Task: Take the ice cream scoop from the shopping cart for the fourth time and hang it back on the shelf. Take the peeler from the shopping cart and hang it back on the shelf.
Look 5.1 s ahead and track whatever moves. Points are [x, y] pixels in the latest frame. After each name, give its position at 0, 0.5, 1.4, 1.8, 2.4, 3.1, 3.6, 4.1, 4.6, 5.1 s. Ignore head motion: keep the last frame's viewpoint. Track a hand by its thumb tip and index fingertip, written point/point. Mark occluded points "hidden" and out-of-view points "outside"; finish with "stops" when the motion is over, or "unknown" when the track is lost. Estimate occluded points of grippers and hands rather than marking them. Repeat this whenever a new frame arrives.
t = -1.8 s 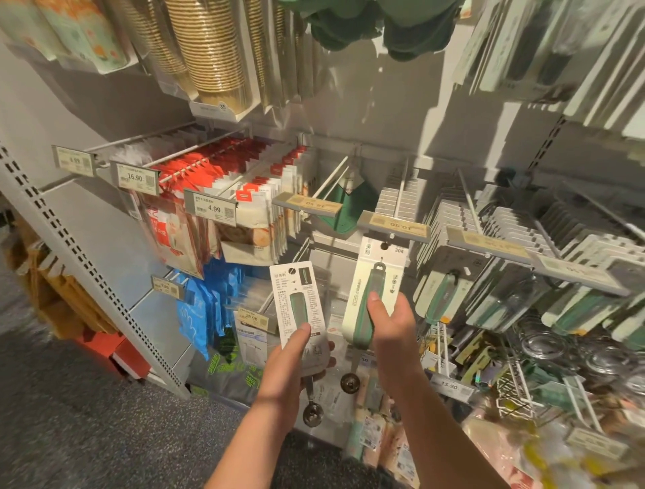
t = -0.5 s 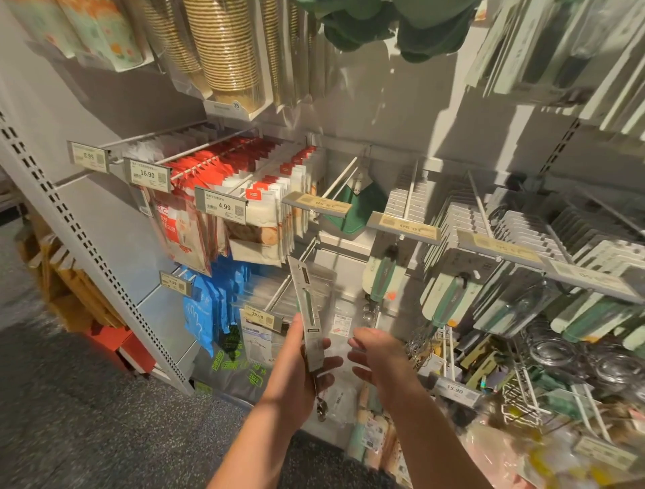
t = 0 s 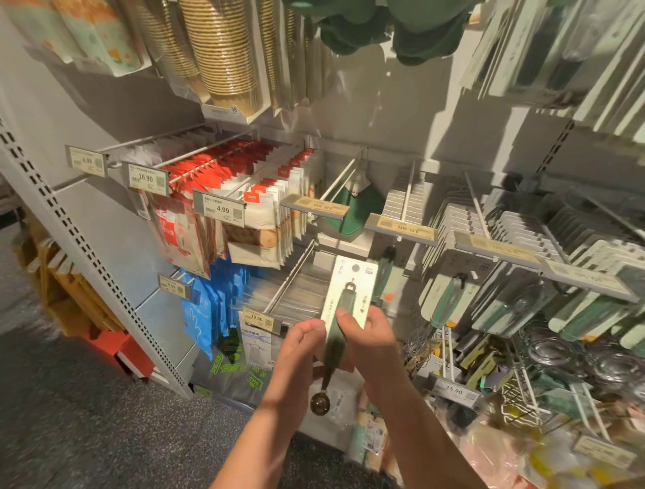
green-handled ice cream scoop on card: [342, 316] [381, 304] [383, 272] [383, 272] hidden hidden hidden hidden hidden hidden
left hand: [330, 328]/[332, 332] [337, 328]/[341, 323] [335, 363]/[343, 364] [419, 484]/outside outside outside outside outside outside outside
right hand: [339, 310]/[342, 319] [385, 279]/[389, 282] [385, 349]/[392, 361] outside outside unknown

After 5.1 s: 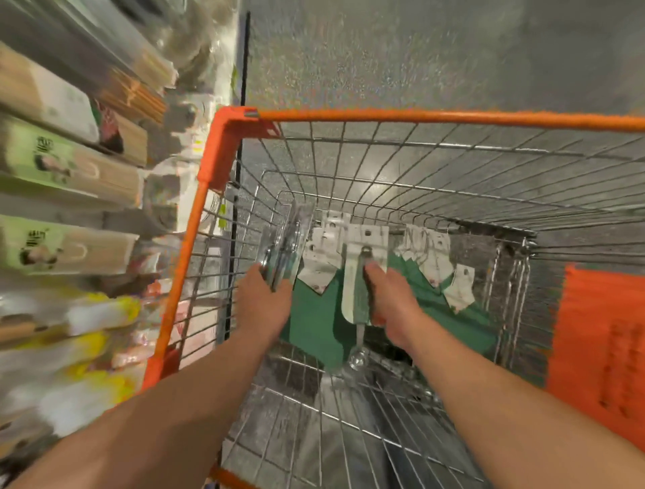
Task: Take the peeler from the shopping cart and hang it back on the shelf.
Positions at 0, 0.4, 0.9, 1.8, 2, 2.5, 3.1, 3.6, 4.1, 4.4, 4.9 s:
green-handled ice cream scoop on card: [362, 287] [314, 276] [307, 271] [305, 272] [308, 277] [325, 283] [400, 311] hidden hidden hidden hidden
packaged plier-style metal peeler: [286, 242] [282, 247] hidden hidden hidden [293, 227] hidden hidden hidden hidden hidden
packaged plier-style metal peeler: [298, 242] [294, 245] [292, 243] [292, 237] [296, 241] [311, 235] [320, 197] [154, 479] hidden hidden hidden
packaged plier-style metal peeler: [268, 254] [271, 257] [273, 267] [271, 261] [276, 262] [283, 269] [281, 239] [125, 485] outside outside hidden
left hand: [288, 278]/[269, 271] [274, 268]/[253, 261] [278, 266]/[280, 265] [270, 252]/[287, 279] [276, 253]/[292, 281] [291, 256]/[312, 282] [322, 262]/[370, 248] unknown
right hand: [369, 261]/[362, 273] [312, 255]/[326, 260] [301, 250]/[324, 255] [319, 255]/[305, 249] [315, 260]/[310, 252] [333, 267]/[326, 254] [411, 268]/[384, 235] unknown

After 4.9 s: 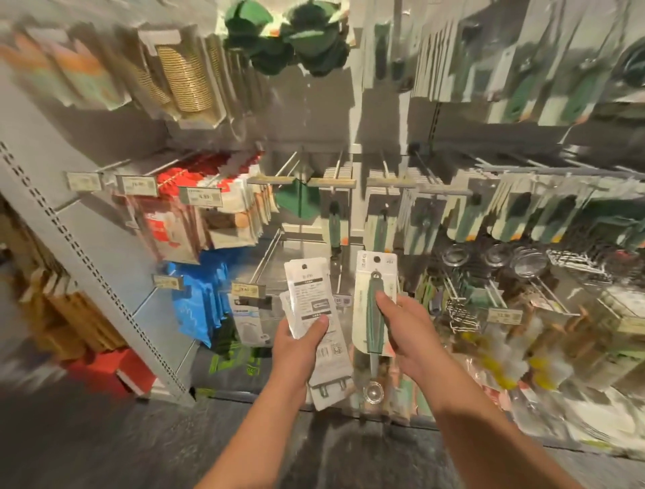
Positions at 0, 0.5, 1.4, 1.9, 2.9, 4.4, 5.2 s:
green-handled ice cream scoop on card: [375, 315] [363, 265] [330, 234] [334, 227] stops
packaged plier-style metal peeler: hidden hidden hidden hidden [319, 203] [415, 209] [442, 211]
packaged plier-style metal peeler: [317, 318] [324, 287] [312, 256] [308, 250] [348, 264] [366, 248] [404, 245]
packaged plier-style metal peeler: [288, 311] [296, 284] [284, 254] [284, 246] [321, 256] [342, 239] [378, 235]
left hand: [328, 319]/[316, 310] [332, 287]/[321, 282] [315, 260]/[308, 254] [315, 249]/[310, 245] [335, 256]/[342, 257] [369, 250]/[359, 238] [409, 249]/[395, 233]
right hand: [376, 291]/[368, 295] [363, 245]/[362, 248] [331, 209]/[341, 223] [339, 224]/[345, 226] [343, 265]/[356, 255] [417, 232]/[410, 231] [432, 208]/[439, 217]

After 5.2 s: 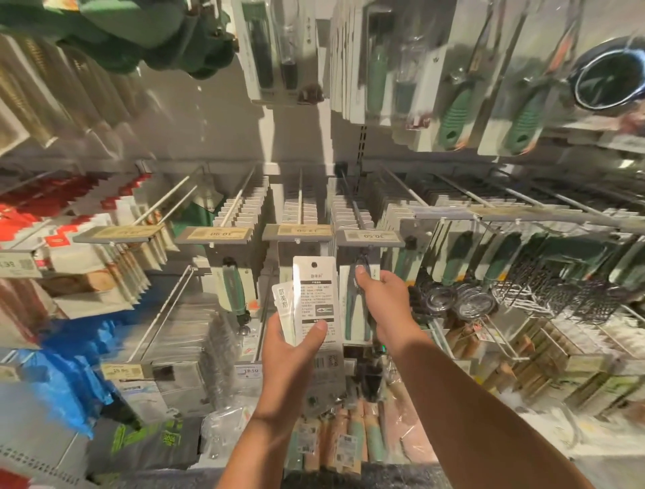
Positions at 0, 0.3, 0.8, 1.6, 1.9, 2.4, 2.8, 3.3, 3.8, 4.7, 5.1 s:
packaged plier-style metal peeler: [358, 297] [353, 287] [361, 266] [361, 266] [361, 266] hidden hidden hidden hidden hidden hidden
packaged plier-style metal peeler: [317, 325] [313, 323] [331, 334] [362, 336] [367, 330] [367, 316] [365, 306] [356, 289] [358, 266] hidden hidden
packaged plier-style metal peeler: [284, 308] [280, 307] [296, 313] [325, 353] [321, 347] [318, 340] [322, 332] [323, 339] [341, 338] [362, 303] [354, 287]
left hand: [326, 326]/[309, 301] [319, 323]/[301, 303] [326, 325]/[319, 306] [324, 321]/[330, 306] [314, 316]/[321, 303] [311, 311]/[313, 300] [313, 308]/[320, 296] [313, 313]/[318, 310] [333, 312]/[337, 310] [344, 313]/[341, 301] [338, 315]/[338, 304]
right hand: [358, 259]/[370, 262] [350, 261]/[365, 268] [353, 286]/[348, 292] [352, 293]/[338, 297] [352, 294]/[350, 284] [357, 279]/[358, 271] [352, 268]/[367, 267] [356, 275]/[365, 280] [344, 306]/[337, 312] [364, 268]/[360, 274] [360, 264]/[358, 267]

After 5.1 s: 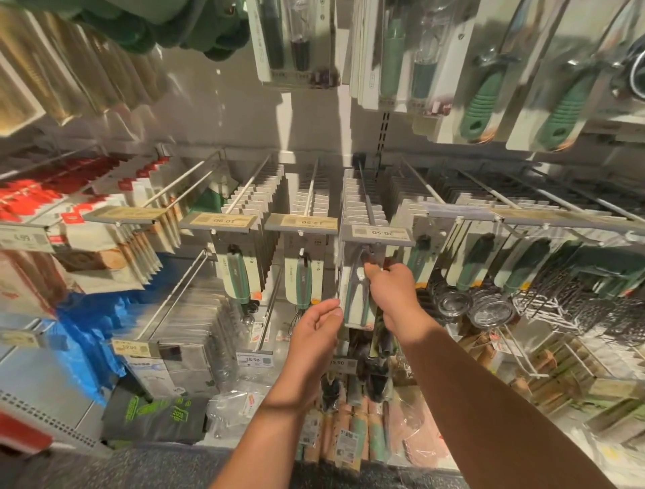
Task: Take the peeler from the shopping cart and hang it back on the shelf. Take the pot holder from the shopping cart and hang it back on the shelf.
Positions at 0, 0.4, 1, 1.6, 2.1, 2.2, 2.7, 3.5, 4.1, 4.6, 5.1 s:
packaged plier-style metal peeler: [360, 285] [357, 271] stops
left hand: [340, 312]/[341, 301] [376, 317]/[377, 316] outside outside outside outside outside outside outside outside outside
right hand: [369, 261]/[367, 264] [391, 301]/[392, 324] outside outside outside outside outside outside outside outside outside

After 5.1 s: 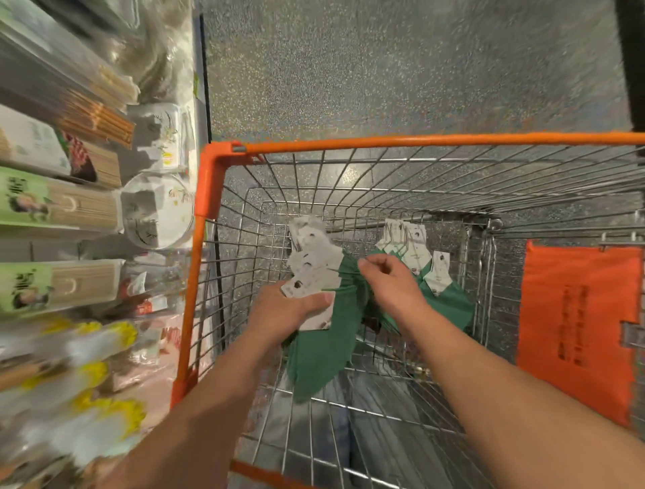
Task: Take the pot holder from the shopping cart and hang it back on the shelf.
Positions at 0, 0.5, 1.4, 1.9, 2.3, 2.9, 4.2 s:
stack of green pot holders: [324, 323] [358, 367] hidden hidden hidden hidden hidden
left hand: [332, 303]/[315, 294] [358, 298]/[327, 261] outside unknown
right hand: [361, 258]/[365, 258] [385, 324]/[397, 214] unknown

